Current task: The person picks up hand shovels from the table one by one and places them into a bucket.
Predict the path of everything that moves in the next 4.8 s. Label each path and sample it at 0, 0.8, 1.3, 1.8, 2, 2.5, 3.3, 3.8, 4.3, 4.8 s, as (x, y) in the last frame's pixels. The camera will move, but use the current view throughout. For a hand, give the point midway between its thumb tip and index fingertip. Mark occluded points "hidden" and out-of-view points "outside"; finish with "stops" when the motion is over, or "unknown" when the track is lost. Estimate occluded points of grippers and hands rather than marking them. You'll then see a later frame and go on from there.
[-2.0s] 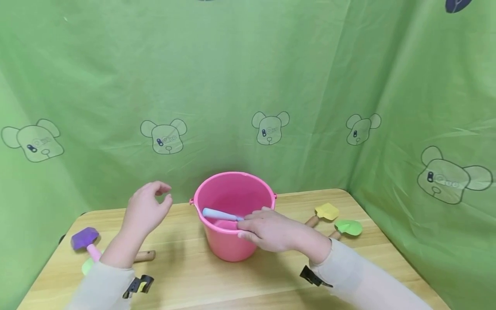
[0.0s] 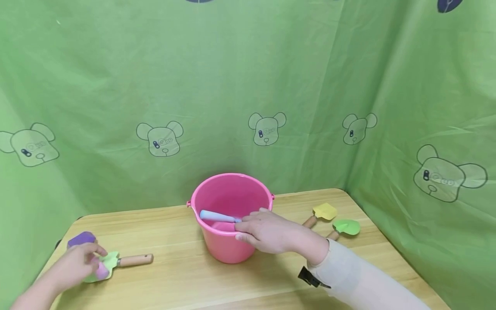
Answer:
purple shovel with pink handle: (87, 246) (87, 253) (87, 254) (91, 252) (93, 250) (112, 246) (131, 228) (142, 222) (145, 219) (147, 226)
left hand: (118, 256) (117, 269) (117, 268) (122, 260) (125, 256) (137, 245) (153, 225) (160, 219) (167, 212) (171, 209)

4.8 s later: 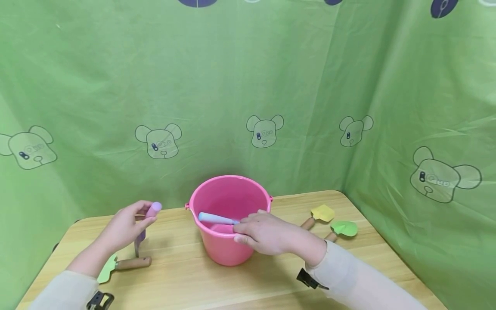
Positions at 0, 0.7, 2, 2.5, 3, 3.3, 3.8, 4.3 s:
purple shovel with pink handle: (145, 226) (156, 226) (165, 214) (162, 199) (164, 181) (171, 173) (192, 177) (199, 185)
left hand: (170, 211) (174, 208) (176, 192) (172, 173) (175, 153) (181, 145) (200, 150) (208, 160)

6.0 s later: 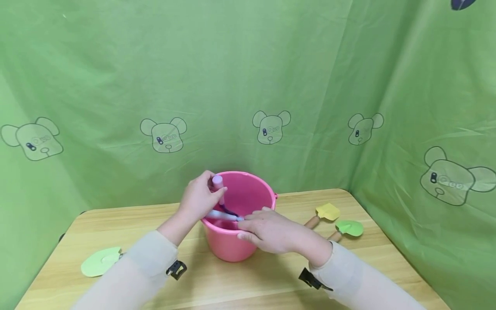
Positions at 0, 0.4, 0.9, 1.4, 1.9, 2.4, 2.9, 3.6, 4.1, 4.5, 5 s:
purple shovel with pink handle: (222, 200) (223, 204) (225, 207) (227, 214) (227, 216) (227, 217) (227, 216) (220, 216) stops
left hand: (234, 185) (236, 193) (236, 196) (235, 205) (236, 210) (236, 211) (236, 211) (237, 198) (233, 196) (223, 193) (206, 192)

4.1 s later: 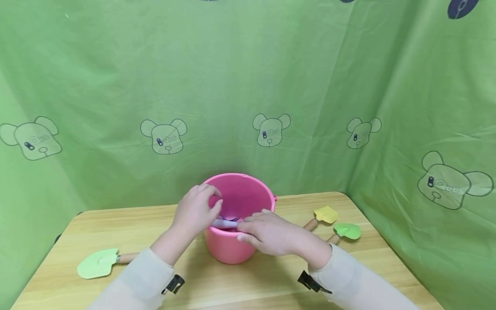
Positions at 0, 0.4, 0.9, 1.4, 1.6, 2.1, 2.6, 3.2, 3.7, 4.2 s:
left hand: (232, 198) (223, 195) (205, 194) (188, 205) (182, 213) (173, 227) (169, 241) (163, 256) (159, 258) (159, 258)

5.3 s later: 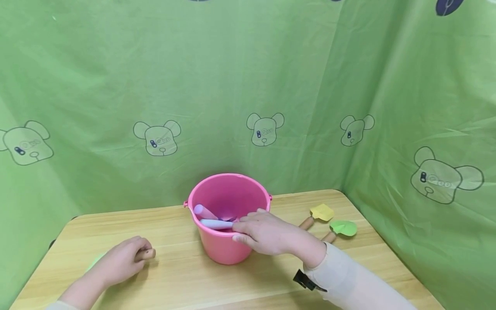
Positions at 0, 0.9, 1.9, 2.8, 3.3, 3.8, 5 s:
light green shovel with wooden handle: (128, 259) (145, 251) (150, 247) (157, 249) (162, 250) (167, 248) (169, 238)
left hand: (162, 256) (172, 247) (180, 240) (184, 232) (187, 231) (188, 231) (184, 213)

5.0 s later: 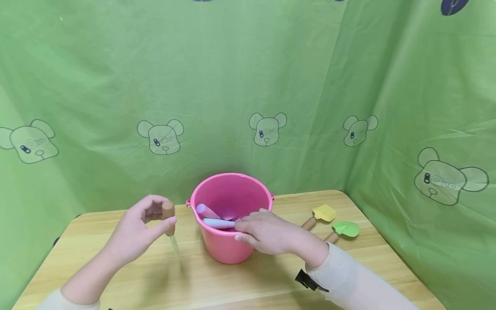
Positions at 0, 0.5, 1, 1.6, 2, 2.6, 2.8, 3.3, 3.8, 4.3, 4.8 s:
light green shovel with wooden handle: (172, 236) (173, 222) (179, 207) (196, 192) (210, 188) (220, 193) (222, 197) (225, 200) (228, 206) (228, 207) (231, 211)
left hand: (187, 212) (187, 198) (192, 181) (208, 163) (221, 159) (232, 168) (236, 173) (239, 179) (243, 185) (242, 188) (242, 197)

